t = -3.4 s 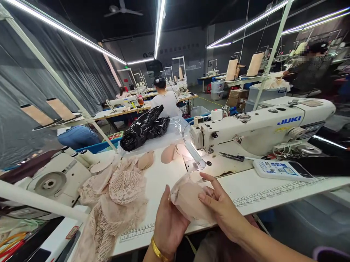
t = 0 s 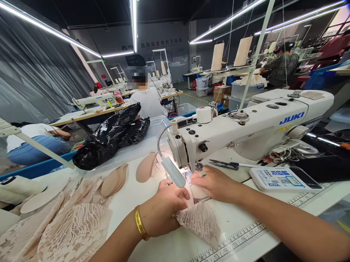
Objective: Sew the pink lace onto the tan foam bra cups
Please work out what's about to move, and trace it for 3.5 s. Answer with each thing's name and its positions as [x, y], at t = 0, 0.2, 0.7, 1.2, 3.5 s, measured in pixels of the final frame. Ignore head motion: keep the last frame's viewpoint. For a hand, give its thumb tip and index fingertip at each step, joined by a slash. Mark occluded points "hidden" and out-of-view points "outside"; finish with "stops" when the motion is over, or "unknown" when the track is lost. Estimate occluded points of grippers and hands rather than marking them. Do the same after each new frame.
tan foam bra cup with pink lace: [197, 211] [196, 207] [191, 201] [189, 193] [187, 187]
left hand: [179, 219]/[176, 222] [176, 214]/[175, 218] [172, 208]/[176, 216] unknown
right hand: [201, 181]/[196, 188] [201, 181]/[196, 188] [202, 196]/[193, 208] [205, 195]/[201, 207] [202, 182]/[194, 186]

